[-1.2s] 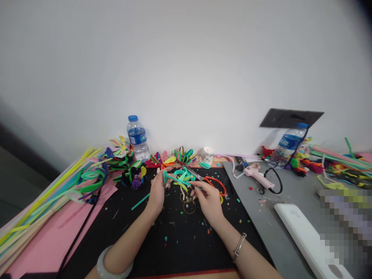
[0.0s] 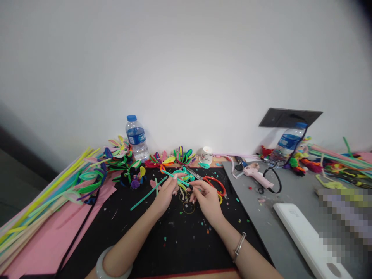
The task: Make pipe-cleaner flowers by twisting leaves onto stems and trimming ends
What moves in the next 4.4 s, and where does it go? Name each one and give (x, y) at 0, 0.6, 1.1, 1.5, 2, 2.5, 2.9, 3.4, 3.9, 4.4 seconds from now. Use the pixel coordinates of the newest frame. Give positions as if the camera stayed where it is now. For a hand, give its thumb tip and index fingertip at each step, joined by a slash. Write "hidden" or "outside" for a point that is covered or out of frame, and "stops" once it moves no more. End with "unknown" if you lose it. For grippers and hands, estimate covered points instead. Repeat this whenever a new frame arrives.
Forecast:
teal pipe cleaner: (176, 178) (177, 182) (187, 197) (188, 197) (191, 193) (193, 190) (194, 186) stops
left hand: (177, 174)/(186, 175) (182, 181)/(181, 192) (184, 196)/(181, 206) (184, 204)/(180, 214) (191, 200)/(187, 204) (192, 197)/(188, 203) (190, 193)/(186, 201) (190, 193)/(185, 201) (188, 191)/(185, 200) (184, 187)/(187, 195)
right hand: (192, 188)/(189, 185) (193, 187)/(192, 185) (192, 185)/(193, 186) (190, 189)/(191, 186) (196, 184)/(197, 185) (198, 181)/(200, 182) (202, 177)/(200, 181) (204, 176)/(200, 177) (200, 179)/(202, 181) (203, 178)/(205, 183)

